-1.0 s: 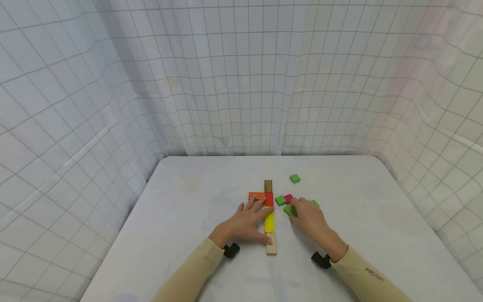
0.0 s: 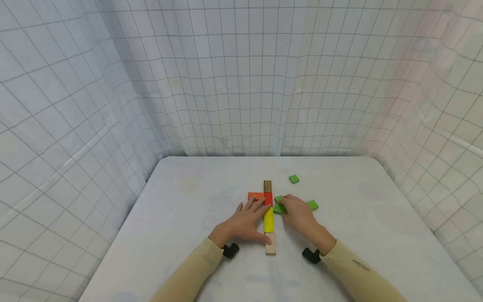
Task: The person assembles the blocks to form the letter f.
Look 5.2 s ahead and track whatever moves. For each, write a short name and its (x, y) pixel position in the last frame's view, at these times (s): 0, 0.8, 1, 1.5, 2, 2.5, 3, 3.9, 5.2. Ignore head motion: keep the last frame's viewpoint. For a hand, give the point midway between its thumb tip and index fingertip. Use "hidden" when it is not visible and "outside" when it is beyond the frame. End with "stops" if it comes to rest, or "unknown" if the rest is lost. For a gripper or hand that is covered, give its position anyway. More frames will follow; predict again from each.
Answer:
long green block: (281, 210) (279, 198) stops
small green square block: (278, 199) (277, 189) stops
right hand: (272, 209) (273, 197) (272, 196) (271, 196) (271, 197) (270, 197) (270, 198) (283, 196) (295, 207)

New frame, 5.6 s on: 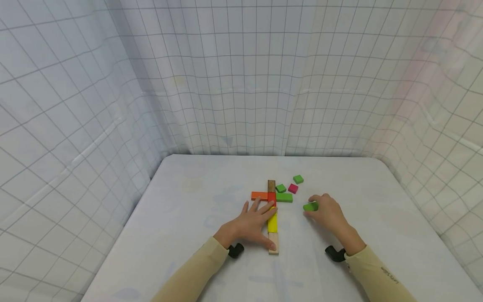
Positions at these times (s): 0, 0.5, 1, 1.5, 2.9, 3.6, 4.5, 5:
green rectangular block: (311, 207) (311, 207) (310, 206) (308, 203) (294, 184) (286, 176) (281, 173) (279, 175)
right hand: (300, 207) (300, 207) (300, 206) (298, 202) (283, 184) (276, 176) (270, 173) (269, 173)

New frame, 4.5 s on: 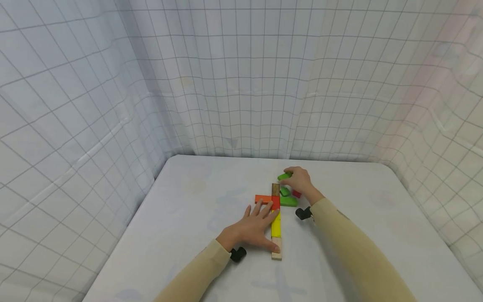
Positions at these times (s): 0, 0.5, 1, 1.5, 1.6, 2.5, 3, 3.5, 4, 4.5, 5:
right hand: (274, 176) (273, 176) (273, 175) (271, 175) (271, 175) (275, 174) (277, 179) (275, 186) (275, 189) stops

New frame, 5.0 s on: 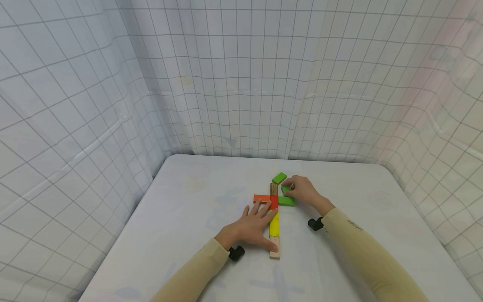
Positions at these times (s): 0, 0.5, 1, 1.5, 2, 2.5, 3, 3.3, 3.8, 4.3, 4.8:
small green square block: (286, 190) (286, 183) (289, 177) stops
right hand: (275, 191) (276, 184) (278, 178) (282, 173) (282, 175) (281, 175) (281, 174) (281, 174) (281, 174) (285, 172) (289, 174)

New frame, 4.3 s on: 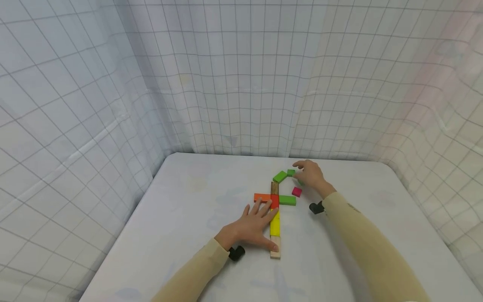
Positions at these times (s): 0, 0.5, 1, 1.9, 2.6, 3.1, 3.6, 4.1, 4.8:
right hand: (286, 171) (290, 173) (293, 178) (294, 180) (294, 179) (293, 176) stops

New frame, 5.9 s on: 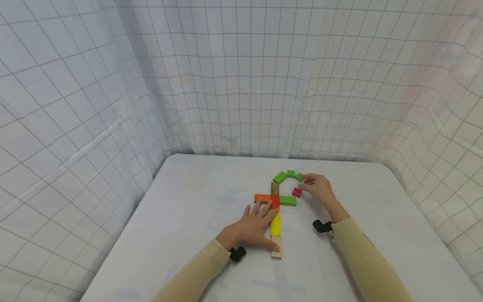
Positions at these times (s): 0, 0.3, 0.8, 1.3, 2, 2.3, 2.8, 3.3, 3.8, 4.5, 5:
small magenta square block: (297, 192) (297, 192) (296, 191) (297, 191) (298, 191) (299, 190) (303, 186) stops
right hand: (292, 182) (289, 186) (288, 189) (288, 191) (289, 191) (289, 188) (294, 185) (298, 182) stops

